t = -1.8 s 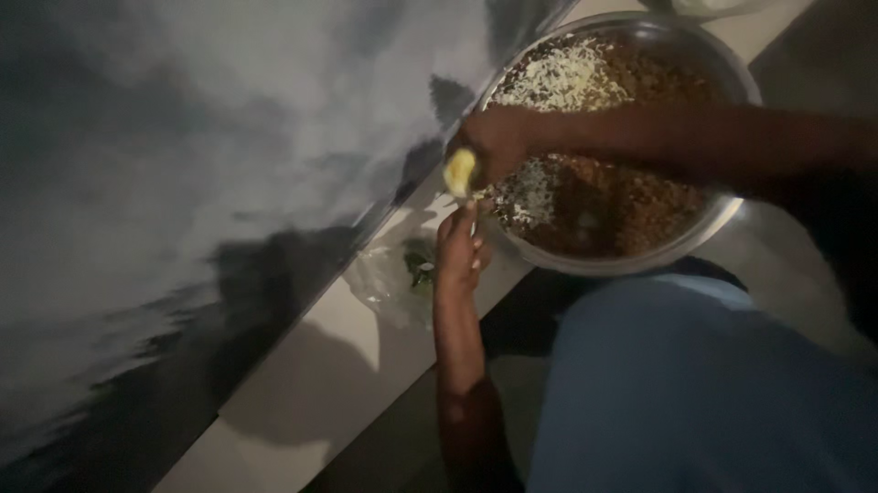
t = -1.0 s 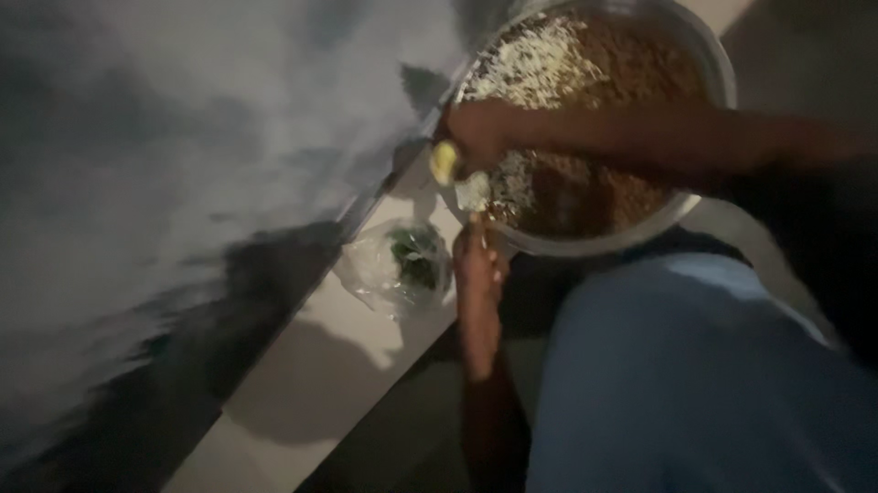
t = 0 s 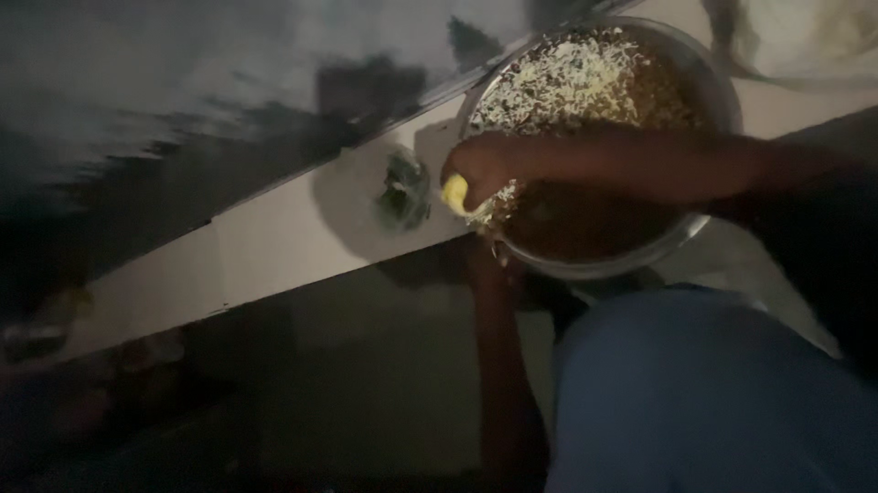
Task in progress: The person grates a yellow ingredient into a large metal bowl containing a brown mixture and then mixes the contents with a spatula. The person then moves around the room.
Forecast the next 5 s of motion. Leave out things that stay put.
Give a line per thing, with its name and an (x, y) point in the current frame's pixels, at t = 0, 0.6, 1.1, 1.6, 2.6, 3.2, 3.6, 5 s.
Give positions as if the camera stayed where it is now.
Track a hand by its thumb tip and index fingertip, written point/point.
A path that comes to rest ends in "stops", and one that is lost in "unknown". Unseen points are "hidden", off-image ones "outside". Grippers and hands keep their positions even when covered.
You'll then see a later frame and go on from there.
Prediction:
yellow block of cheese: (456, 192) (463, 172) (505, 164) (530, 127) (592, 60) (574, 19) (597, 6) (645, 49)
small metal hand grater: (477, 214) (481, 199) (509, 188) (529, 161) (569, 105) (568, 67) (576, 58) (608, 97)
left hand: (480, 229)/(495, 234) (487, 220)/(506, 230) (512, 197)/(528, 210) (520, 176)/(526, 196) (548, 134)/(564, 154) (549, 92)/(556, 118) (551, 86)/(555, 115) (579, 130)/(580, 152)
right hand: (475, 206)/(446, 182) (481, 196)/(461, 169) (518, 174)/(499, 141) (521, 146)/(512, 119) (579, 94)/(590, 48) (566, 49)/(575, 25) (575, 41)/(592, 11) (614, 82)/(622, 71)

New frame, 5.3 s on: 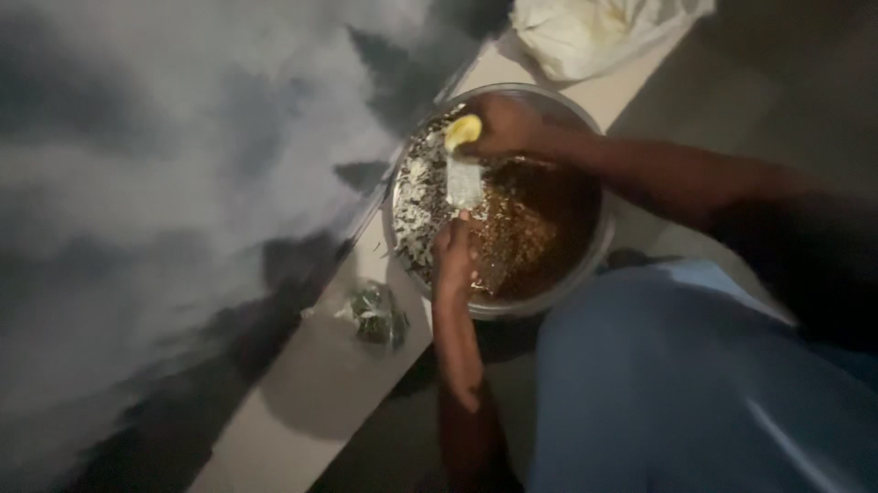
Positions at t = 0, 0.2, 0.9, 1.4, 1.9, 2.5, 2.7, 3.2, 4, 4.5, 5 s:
yellow block of cheese: (464, 131) (458, 204) (416, 201) (426, 201) (418, 243) (393, 247) (378, 243) (388, 279) (413, 279) (372, 236) (373, 225)
small metal hand grater: (465, 181) (462, 230) (437, 243) (438, 249) (439, 264) (412, 271) (403, 275) (412, 292) (435, 297) (402, 264) (388, 247)
left hand: (464, 215)/(481, 233) (463, 240)/(481, 249) (449, 275)/(468, 287) (449, 276)/(471, 282) (441, 274)/(467, 282) (417, 290)/(439, 295) (413, 305)/(435, 309) (414, 301)/(438, 305) (439, 309)/(458, 305) (426, 298)/(446, 299) (389, 254)/(411, 263)
right hand: (462, 165)/(462, 138) (463, 217)/(448, 189) (429, 226)/(425, 205) (413, 203)/(404, 178) (424, 254)/(383, 237) (406, 260)/(371, 246) (400, 265)/(369, 242) (403, 281)/(369, 281) (423, 287)/(389, 286) (393, 258)/(367, 246) (383, 230)/(354, 214)

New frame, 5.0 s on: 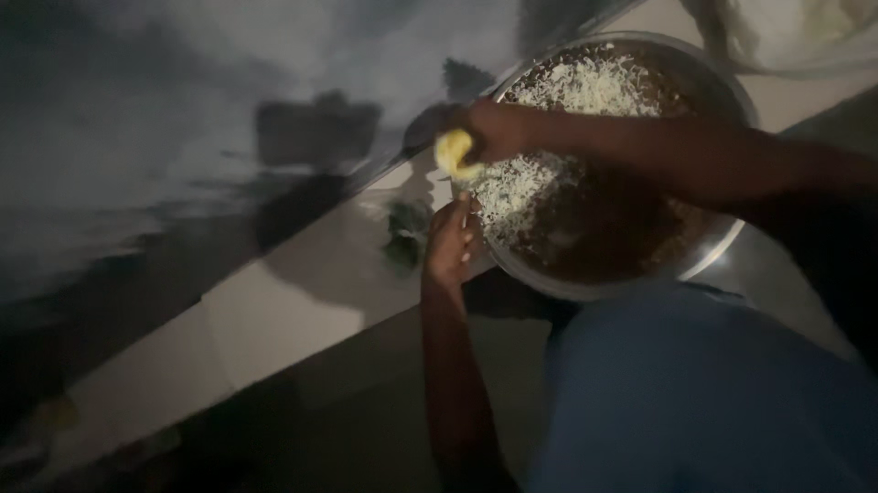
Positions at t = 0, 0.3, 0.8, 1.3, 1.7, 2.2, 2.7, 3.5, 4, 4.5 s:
yellow block of cheese: (456, 152) (455, 131) (484, 89) (522, 55) (517, 48) (510, 42) (493, 71) (533, 22) (519, 36) (570, 3)
small metal hand grater: (462, 182) (456, 158) (469, 118) (490, 98) (484, 93) (492, 84) (485, 91) (515, 57) (516, 65) (543, 40)
left hand: (462, 190)/(479, 208) (454, 171)/(471, 188) (461, 131)/(470, 151) (468, 123)/(474, 145) (471, 112)/(474, 131) (471, 106)/(474, 126) (481, 93)/(482, 119) (492, 82)/(492, 106) (502, 75)/(505, 101) (516, 62)/(510, 86)
right hand: (465, 162)/(439, 132) (458, 141)/(439, 110) (486, 107)/(485, 65) (504, 76)/(520, 40) (511, 65)/(526, 17) (517, 73)/(481, 62) (513, 74)/(484, 66) (515, 62)/(496, 33) (517, 45)/(492, 39) (556, 42)/(530, 18)

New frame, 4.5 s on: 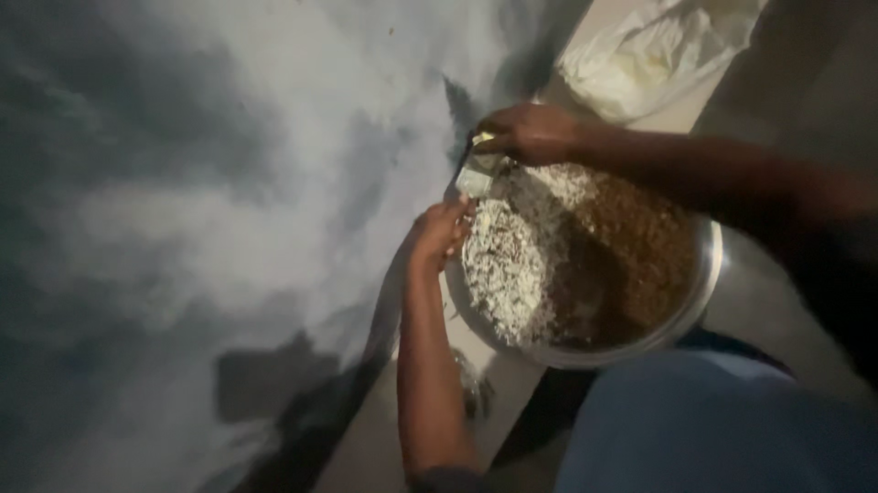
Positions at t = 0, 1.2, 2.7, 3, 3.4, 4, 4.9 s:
yellow block of cheese: (486, 141) (520, 136) (487, 192) (483, 199) (479, 239) (487, 250) (517, 239)
small metal hand grater: (477, 173) (508, 165) (490, 230) (486, 237) (478, 256) (488, 263) (502, 269)
left hand: (467, 196)/(471, 214) (496, 189)/(504, 207) (479, 252)/(489, 268) (477, 260)/(490, 275) (483, 263)/(494, 277) (490, 269)/(502, 283) (499, 288)/(515, 303)
right hand: (491, 168)/(463, 163) (524, 158)/(501, 139) (493, 226)/(467, 217) (494, 221)/(463, 214) (500, 237)/(465, 238) (503, 251)/(475, 243) (522, 266)/(497, 213)

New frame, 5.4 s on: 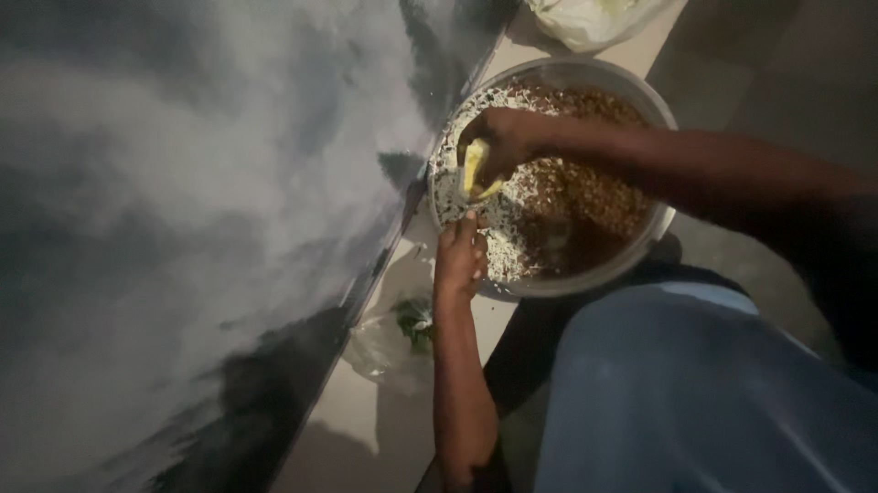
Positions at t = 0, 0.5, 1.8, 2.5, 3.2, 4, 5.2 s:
yellow block of cheese: (475, 166) (478, 116) (426, 160) (408, 141) (425, 118) (422, 100) (483, 59)
small metal hand grater: (472, 190) (466, 174) (447, 198) (429, 186) (438, 165) (425, 149) (472, 114)
left hand: (469, 210)/(487, 224) (462, 205)/(480, 222) (443, 214)/(460, 226) (424, 214)/(435, 223) (431, 187)/(445, 202) (422, 173)/(432, 190) (464, 144)/(479, 154)
right hand: (476, 175)/(460, 147) (474, 149)/(466, 108) (440, 188)/(422, 152) (425, 179)/(412, 143) (432, 154)/(418, 100) (432, 134)/(425, 98) (475, 94)/(483, 53)

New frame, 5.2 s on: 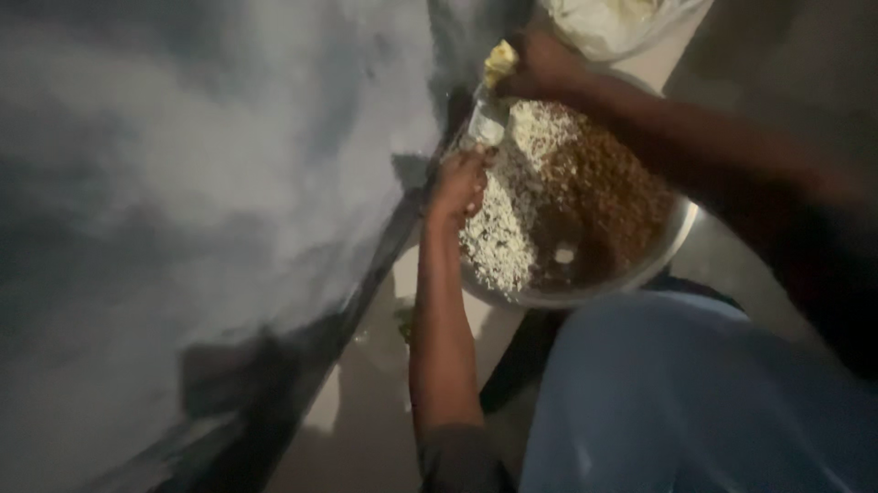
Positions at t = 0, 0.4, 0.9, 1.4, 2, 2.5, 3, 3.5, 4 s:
yellow block of cheese: (501, 63) (521, 100) (581, 106) (609, 155) (611, 115) (619, 176) (612, 158) (595, 143) (602, 166)
small metal hand grater: (487, 119) (514, 134) (566, 159) (605, 192) (613, 162) (626, 207) (605, 189) (601, 188) (607, 200)
left hand: (478, 150)/(492, 160) (510, 142)/(518, 162) (558, 189)/(572, 206) (602, 221)/(615, 240) (614, 188)/(632, 201) (622, 214)/(630, 225) (611, 206)/(624, 218) (608, 219)/(616, 230) (612, 222)/(619, 234)
right hand: (492, 98)/(500, 57) (518, 124)/(519, 71) (570, 145)/(572, 92) (604, 186)/(607, 150) (618, 141)/(599, 92) (633, 189)/(618, 164) (620, 187)/(591, 157) (602, 181)/(593, 144) (608, 188)/(599, 131)

